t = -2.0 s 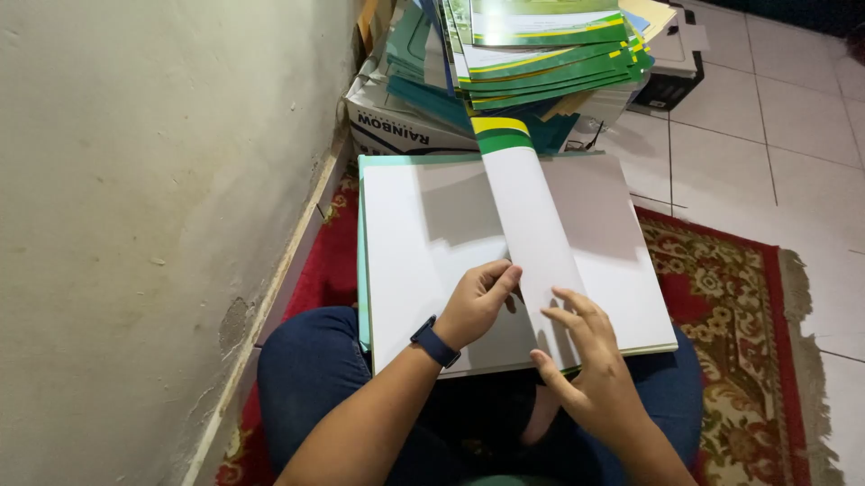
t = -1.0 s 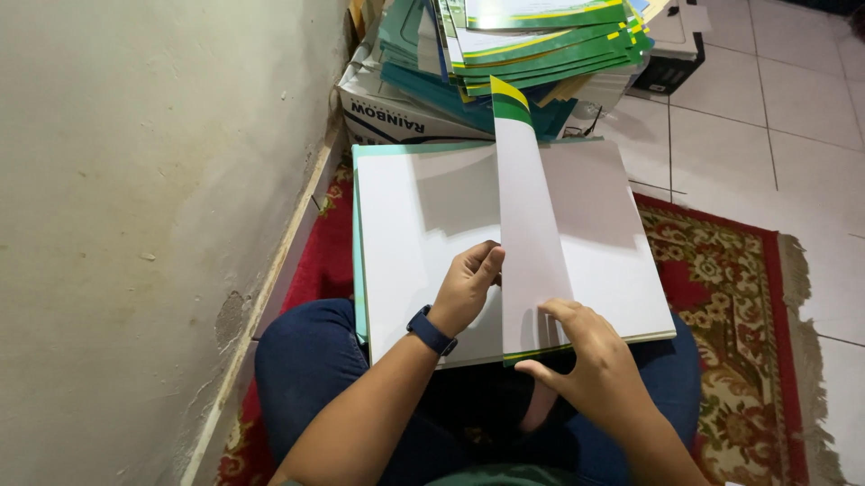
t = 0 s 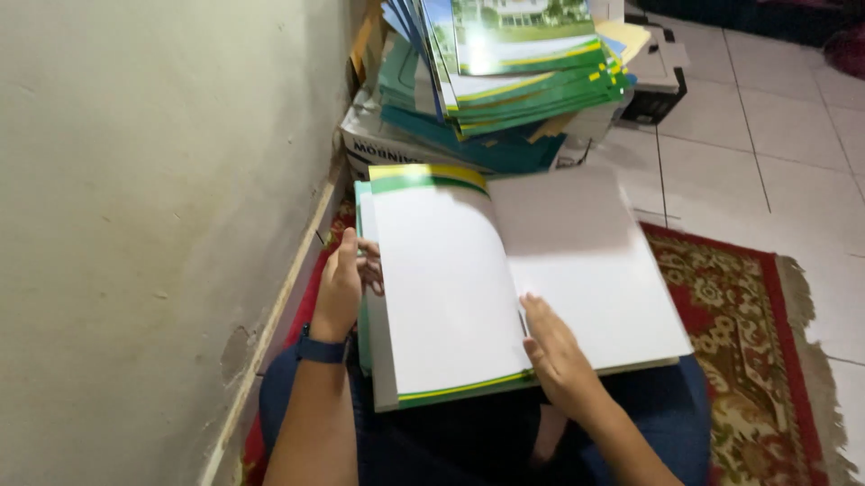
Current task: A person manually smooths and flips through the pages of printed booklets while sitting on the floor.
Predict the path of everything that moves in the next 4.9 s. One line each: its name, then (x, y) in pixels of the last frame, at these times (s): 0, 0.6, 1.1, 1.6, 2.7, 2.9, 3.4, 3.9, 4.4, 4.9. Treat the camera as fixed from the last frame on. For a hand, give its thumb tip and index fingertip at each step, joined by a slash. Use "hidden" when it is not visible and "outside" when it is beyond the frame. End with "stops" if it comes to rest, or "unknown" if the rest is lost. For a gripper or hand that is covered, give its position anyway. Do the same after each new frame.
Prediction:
green and yellow printed folder with white inside: (443, 286) (439, 315) (431, 304) (437, 308) (446, 309) (449, 312) (445, 312) (445, 304) (444, 302) (425, 331)
left hand: (345, 233)/(380, 258) (412, 291)/(387, 254) (478, 244)/(468, 211) (481, 229)/(454, 200) (468, 227)/(441, 200) (466, 227)/(439, 202) (461, 226)/(436, 200) (460, 224)/(434, 198) (460, 233)/(447, 205) (473, 227)/(458, 200)
right hand: (526, 337)/(525, 299) (506, 342)/(507, 302) (497, 329)/(495, 287) (497, 322)/(500, 281) (479, 296)/(478, 259) (460, 245)/(451, 207) (481, 291)/(481, 252) (471, 263)/(471, 224) (473, 269)/(476, 230) (510, 366)/(512, 319)

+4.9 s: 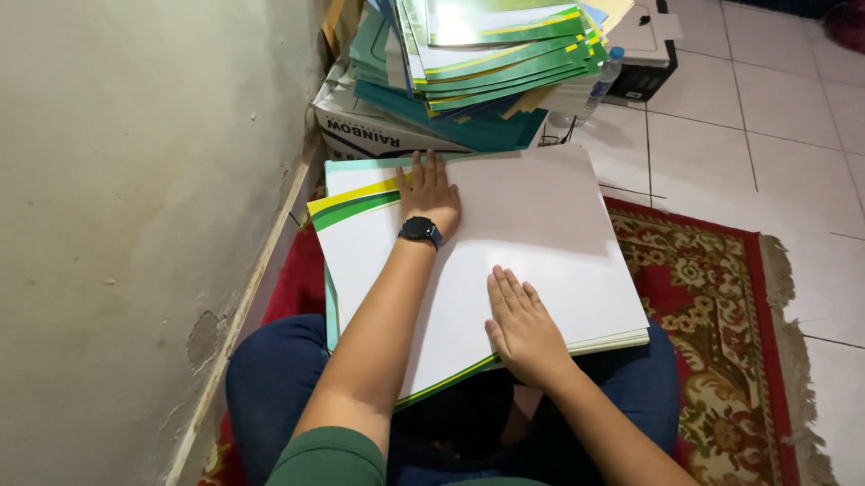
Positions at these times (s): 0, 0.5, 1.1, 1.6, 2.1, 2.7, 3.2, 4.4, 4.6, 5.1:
green and yellow printed folder with white inside: (403, 290) (413, 250) (420, 266) (403, 264) (412, 265) (423, 264) (411, 263) (467, 166) (468, 194) (537, 225)
left hand: (452, 186)/(438, 158) (455, 211)/(430, 178) (443, 215)/(421, 185) (449, 163)/(431, 140) (463, 182)/(446, 152) (460, 228)/(442, 193) (455, 225)/(434, 192) (486, 276)/(500, 263) (458, 258)/(468, 257) (479, 270)/(487, 263)
right hand: (486, 323)/(489, 278) (474, 266)/(476, 226) (445, 206)/(443, 168) (488, 281)/(488, 242) (488, 280)/(489, 242) (457, 201)/(450, 170) (486, 297)/(496, 256) (501, 344)/(509, 319) (575, 326)/(565, 346) (590, 322)/(589, 307)

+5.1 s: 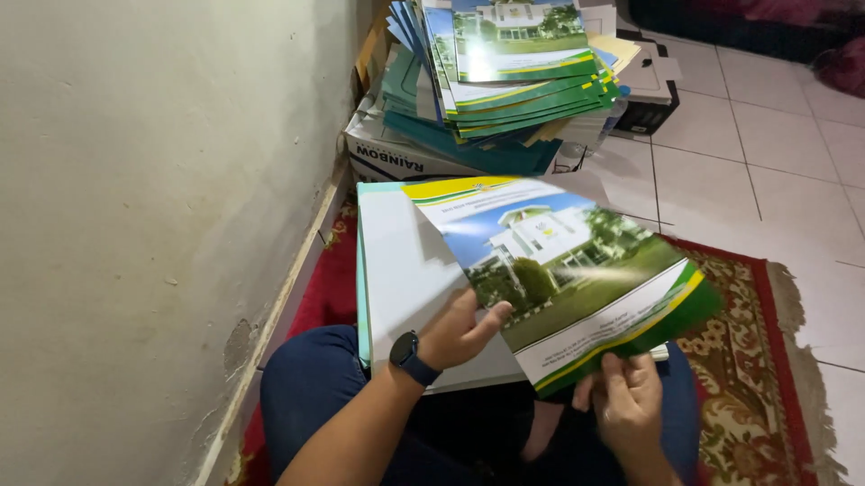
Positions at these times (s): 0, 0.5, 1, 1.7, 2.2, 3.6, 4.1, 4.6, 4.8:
green and yellow printed folder with white inside: (554, 267) (613, 26) (505, 50) stops
green and yellow printed folder with white inside: (493, 283) (493, 283) (493, 283) (490, 270) (504, 268) (433, 281) (435, 279) (435, 283) (430, 284)
left hand: (501, 310)/(507, 302) (500, 303)/(485, 249) (496, 309)/(490, 309) (509, 309)/(501, 275) (506, 305)/(496, 272) (479, 301)/(469, 270) (476, 300)/(469, 268) stops
right hand: (609, 362)/(607, 347) (639, 72)/(655, 57) (528, 171)/(528, 157) (625, 311)/(639, 303) (640, 281)/(620, 273) (483, 276)/(487, 244) (486, 300)/(491, 266) (473, 241)/(477, 209) (466, 224)/(469, 193)

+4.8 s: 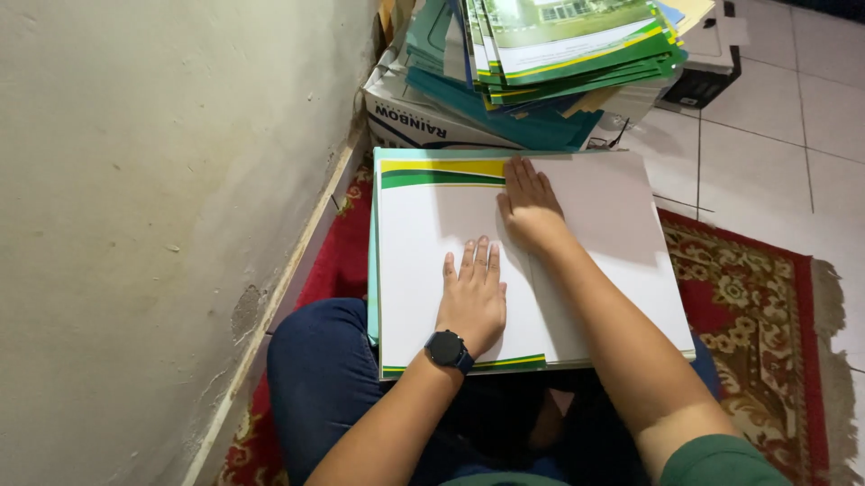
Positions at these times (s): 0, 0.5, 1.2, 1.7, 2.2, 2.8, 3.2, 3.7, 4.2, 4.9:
left hand: (502, 283)/(496, 246) (520, 276)/(505, 241) (529, 195)/(513, 160) (525, 215)/(507, 181) (526, 209)/(503, 177) (523, 204)/(502, 175) (521, 207)/(503, 177) (531, 179)/(519, 146) (524, 191)/(513, 157) (506, 186)/(489, 161)
right hand: (501, 199)/(508, 165) (523, 294)/(532, 254) (526, 300)/(531, 259) (515, 213)/(515, 174) (522, 245)/(528, 210) (510, 210)/(517, 171) (521, 245)/(531, 207) (541, 310)/(547, 268) (533, 315)/(540, 271) (514, 201)/(517, 162)

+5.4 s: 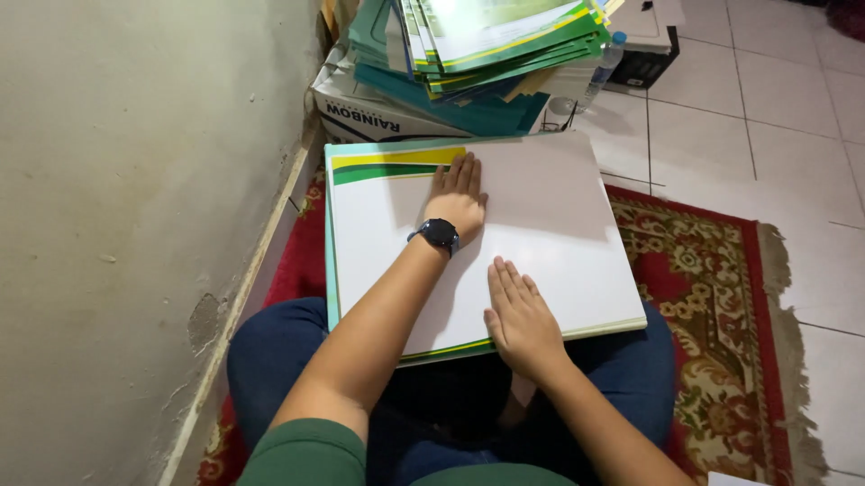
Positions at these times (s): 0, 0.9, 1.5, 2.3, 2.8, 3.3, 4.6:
green and yellow printed folder with white inside: (408, 251) (416, 247) (441, 232) (490, 226) (561, 188) outside outside
left hand: (483, 196)/(476, 163) (456, 247)/(463, 210) (461, 249)/(453, 260) (475, 273)/(485, 284) (463, 254)/(468, 285) (472, 276)/(481, 256) (494, 293)/(493, 250)
right hand: (485, 310)/(490, 268) (495, 309)/(504, 281) (519, 275)/(518, 276) (569, 327)/(559, 365) (579, 335)/(573, 326) (531, 36)/(537, 36) (645, 279)/(642, 263)

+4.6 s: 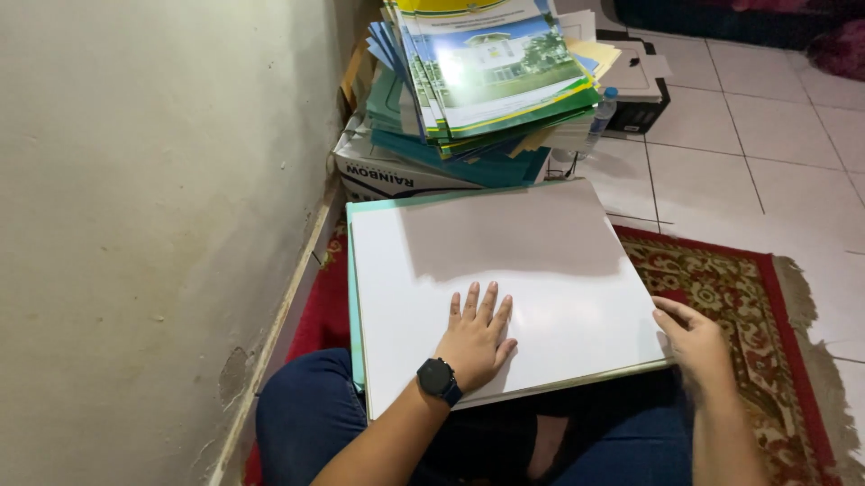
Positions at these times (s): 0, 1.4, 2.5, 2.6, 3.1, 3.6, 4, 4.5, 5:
green and yellow printed folder with white inside: (497, 290) (449, 294) (432, 317) (432, 316) (438, 323) (442, 327) (442, 324) (441, 317) (448, 323)
left hand: (513, 340)/(507, 297) (400, 277)/(393, 257) (483, 254)/(470, 228) (481, 248)/(471, 223) (468, 254)/(459, 225) (472, 244)/(458, 219) (481, 243)/(459, 224) (486, 243)/(463, 215) (482, 246)/(481, 224)
right hand: (658, 317)/(653, 302) (517, 344)/(504, 318) (497, 351)/(504, 303) (497, 350)/(505, 304) (474, 303)/(477, 266) (458, 251)/(449, 215) (477, 301)/(478, 266) (467, 271)/(460, 232) (466, 264)/(464, 229)

